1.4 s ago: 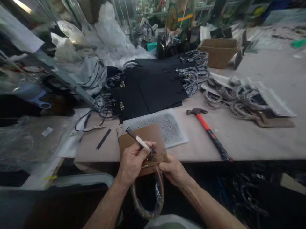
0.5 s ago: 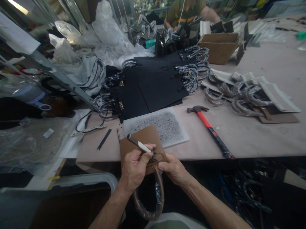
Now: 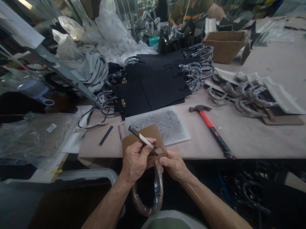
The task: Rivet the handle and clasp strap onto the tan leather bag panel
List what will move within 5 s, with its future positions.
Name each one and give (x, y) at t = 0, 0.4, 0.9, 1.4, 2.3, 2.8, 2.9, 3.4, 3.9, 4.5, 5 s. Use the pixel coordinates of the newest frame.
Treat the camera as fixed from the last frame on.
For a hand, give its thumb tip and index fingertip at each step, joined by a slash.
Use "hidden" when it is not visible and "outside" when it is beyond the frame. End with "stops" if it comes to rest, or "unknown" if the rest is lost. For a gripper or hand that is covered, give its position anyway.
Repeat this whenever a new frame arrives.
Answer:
tan leather bag panel with handle: (144, 144) (144, 143) (141, 124) (140, 130) (139, 132) (139, 130) stops
red-handled claw hammer: (210, 126) (210, 126) (210, 126) (210, 126) (220, 105) (201, 129) (205, 131) (216, 118) (214, 128) stops
two-pronged steel punch: (142, 138) (145, 139) (151, 118) (154, 128) (156, 129) (156, 128) (156, 132) (155, 129) (155, 129) (115, 115) (113, 129)
left hand: (150, 144)/(153, 141) (152, 145)/(155, 142) (155, 125)/(158, 122) (156, 133)/(158, 132) (156, 134)/(159, 133) (156, 134)/(159, 133) (156, 134)/(159, 133) (156, 134)/(159, 133) (156, 134)/(159, 132) (120, 119)/(122, 124) (113, 133)/(111, 136)
right hand: (160, 159)/(160, 168) (161, 157)/(160, 166) (157, 136)/(160, 140) (162, 146)/(161, 145) (218, 109)/(211, 119) (207, 130)/(211, 138) (200, 135)/(212, 142) (214, 121)/(221, 132) (169, 135)/(165, 126) (158, 139)/(154, 129) (157, 140)/(154, 130)

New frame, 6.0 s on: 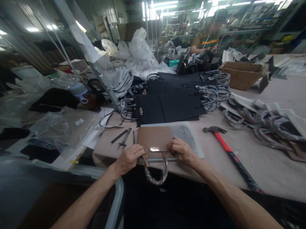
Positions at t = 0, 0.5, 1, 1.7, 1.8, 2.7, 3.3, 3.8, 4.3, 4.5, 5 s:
flat black slot punch: (119, 136) (119, 136) (119, 136) (119, 136) (119, 136) (122, 132) (147, 135) (152, 142) (151, 143) stops
left hand: (138, 152)/(145, 154) (136, 153)/(145, 155) (138, 156)/(146, 154) (145, 159)/(153, 153) (145, 159)/(152, 152) (117, 138)/(115, 138) (150, 139)/(148, 136) (154, 146)/(156, 145) (154, 146)/(155, 145) stops
right hand: (173, 148)/(172, 156) (163, 151)/(161, 152) (168, 153)/(168, 159) (168, 158)/(165, 151) (167, 158)/(163, 149) (167, 158)/(163, 148) (167, 158)/(163, 148) (166, 157)/(164, 148) (181, 163)/(182, 164) (180, 165)/(174, 165) (177, 162)/(167, 162)

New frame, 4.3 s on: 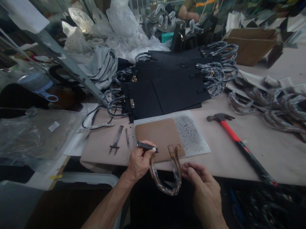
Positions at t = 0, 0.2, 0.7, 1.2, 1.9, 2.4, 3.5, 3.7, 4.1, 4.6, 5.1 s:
tan leather bag panel with handle: (159, 139) (158, 141) (158, 141) (160, 146) (158, 148) (159, 152) (159, 153) (159, 153) (159, 148) (158, 143) (158, 143)
flat black slot punch: (147, 146) (147, 147) (146, 148) (145, 148) (144, 155) (148, 168) (149, 176) (149, 175) (150, 169) (148, 152) (149, 153)
left hand: (152, 148)/(153, 147) (152, 150)/(152, 147) (151, 150)/(150, 148) (152, 150)/(149, 148) (152, 156)/(148, 153) (154, 167)/(149, 163) (153, 174)/(152, 170) (153, 174)/(153, 170) (153, 167)/(156, 164) (151, 153)/(153, 150) (152, 155)/(154, 154)
right hand: (187, 166)/(187, 164) (184, 166)/(177, 167) (182, 165)/(170, 165) (170, 176)/(167, 165) (163, 172)/(163, 182) (166, 179)/(167, 188) (166, 180)/(165, 191) (165, 179)/(162, 190) (161, 173)/(160, 183) (156, 161)/(151, 168) (158, 162)/(153, 172)

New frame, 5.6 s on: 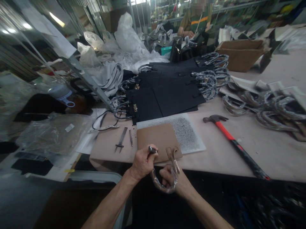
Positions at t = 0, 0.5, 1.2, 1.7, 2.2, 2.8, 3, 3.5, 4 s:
red-handled claw hammer: (232, 140) (231, 140) (194, 153) (204, 145) (186, 141) stops
right hand: (157, 173)/(161, 180) (227, 138)/(229, 141) (190, 159)/(202, 168) (195, 146)/(203, 155) (173, 143)/(183, 139) stops

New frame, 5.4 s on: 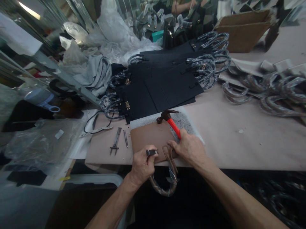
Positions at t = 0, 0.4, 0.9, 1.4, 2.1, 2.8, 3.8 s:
red-handled claw hammer: (182, 138) (194, 139) (210, 165) (186, 146) (175, 137) stops
flat black slot punch: (152, 153) (153, 152) (151, 152) (152, 151) (149, 149) (113, 140) hidden
left hand: (154, 153)/(156, 150) (155, 153)/(157, 151) (154, 154)/(158, 152) (155, 153)/(158, 153) (153, 150)/(155, 149) (121, 142)/(122, 143) (127, 134)/(124, 136)
right hand: (171, 140)/(180, 137) (187, 133)/(192, 143) (199, 167)/(207, 175) unknown

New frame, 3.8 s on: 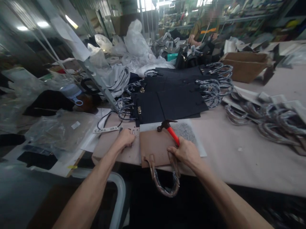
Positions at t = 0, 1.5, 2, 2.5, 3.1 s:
red-handled claw hammer: (181, 145) (208, 144) (210, 166) (210, 162) (232, 156)
thin round metal punch: (132, 137) (160, 152) stops
left hand: (136, 135)/(133, 137) (160, 154)/(163, 154) stops
right hand: (169, 146)/(177, 144) (197, 142)/(201, 152) (210, 163)/(210, 171) (199, 161)/(207, 168) (193, 150)/(192, 140)

